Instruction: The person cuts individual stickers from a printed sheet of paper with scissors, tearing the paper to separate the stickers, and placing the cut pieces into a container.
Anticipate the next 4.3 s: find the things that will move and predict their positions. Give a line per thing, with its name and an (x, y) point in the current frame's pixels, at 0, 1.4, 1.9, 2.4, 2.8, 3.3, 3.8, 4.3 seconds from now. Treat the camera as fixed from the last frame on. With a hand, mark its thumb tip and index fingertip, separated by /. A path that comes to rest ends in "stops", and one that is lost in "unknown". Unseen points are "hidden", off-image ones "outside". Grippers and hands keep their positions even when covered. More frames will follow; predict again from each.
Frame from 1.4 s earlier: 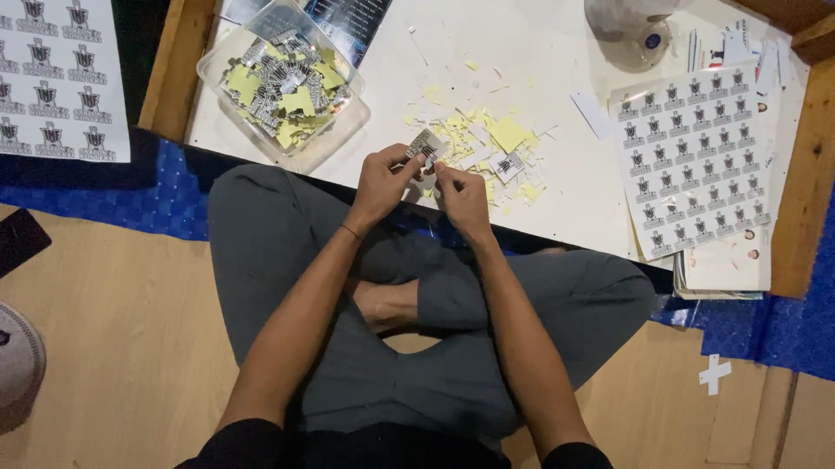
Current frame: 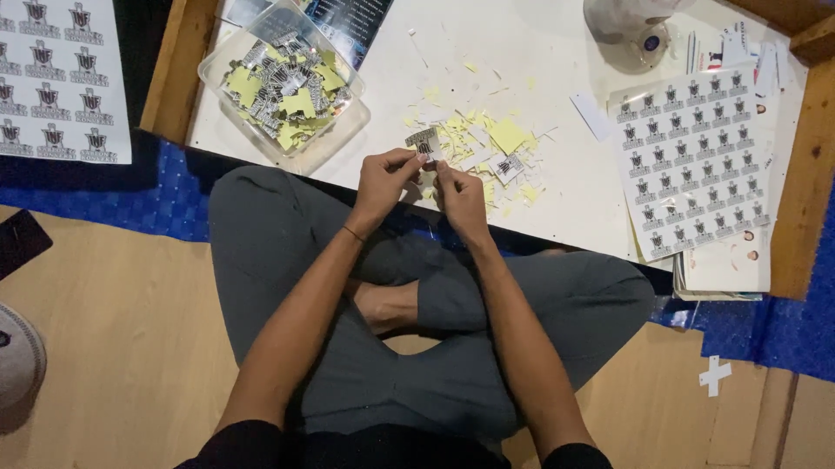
small black-and-white logo sticker: (423, 145) (428, 152) (444, 151) (432, 142) (435, 146) (437, 149) (441, 152) (426, 152)
right hand: (443, 159)/(433, 193) (448, 155)/(438, 174) (450, 163)/(448, 168) (438, 162)/(423, 185) (435, 163)/(434, 198) (437, 161)/(434, 199) (439, 162)/(439, 177) (445, 158)/(439, 179)

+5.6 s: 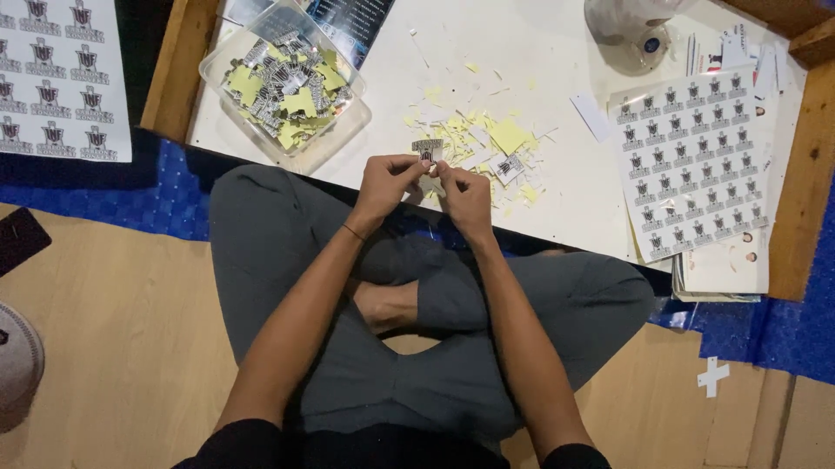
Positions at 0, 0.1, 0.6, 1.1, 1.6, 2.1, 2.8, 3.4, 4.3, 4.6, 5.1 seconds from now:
right hand: (441, 162)/(431, 184) (439, 162)/(431, 187) (439, 160)/(435, 193) (438, 158)/(434, 199) (441, 165)/(441, 199) (440, 164)/(442, 199) (440, 164)/(435, 199) (440, 164)/(434, 198) (446, 162)/(441, 171) (440, 163)/(432, 194) (441, 157)/(437, 196)

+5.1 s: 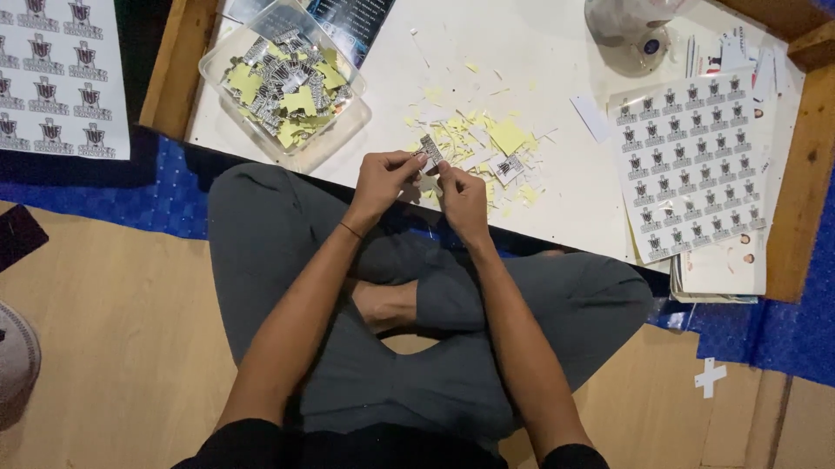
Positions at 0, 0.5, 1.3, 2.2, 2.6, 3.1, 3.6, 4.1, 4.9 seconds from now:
small black-and-white logo sticker: (431, 152) (431, 153) (427, 152) (432, 161) (421, 161) (429, 166) (436, 173) stops
left hand: (422, 158)/(424, 166) (424, 159)/(426, 166) (426, 157)/(424, 150) (427, 163)/(430, 154) (416, 153)/(419, 145) (420, 157)/(418, 150) (437, 167)/(431, 158) stops
right hand: (441, 158)/(437, 197) (440, 160)/(436, 198) (440, 165)/(434, 167) (434, 171)/(437, 161) (440, 170)/(437, 170) (443, 164)/(430, 179) stops

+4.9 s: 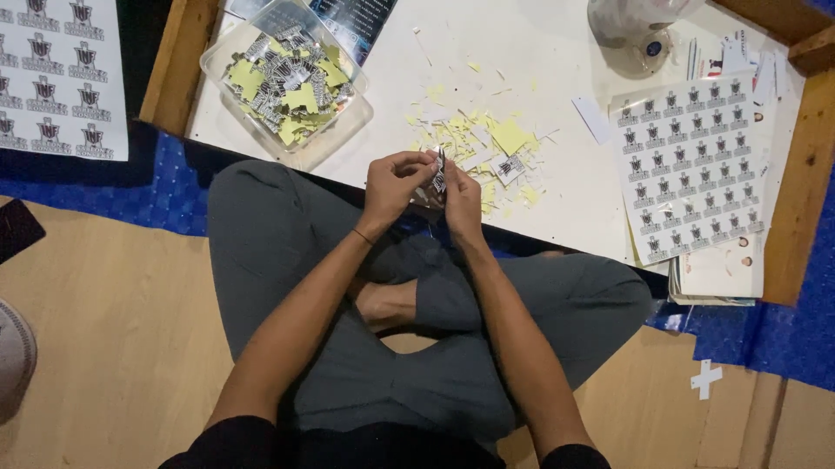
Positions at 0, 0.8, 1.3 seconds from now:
right hand: (449, 160)/(427, 183) (450, 162)/(429, 171) (449, 161)/(431, 164)

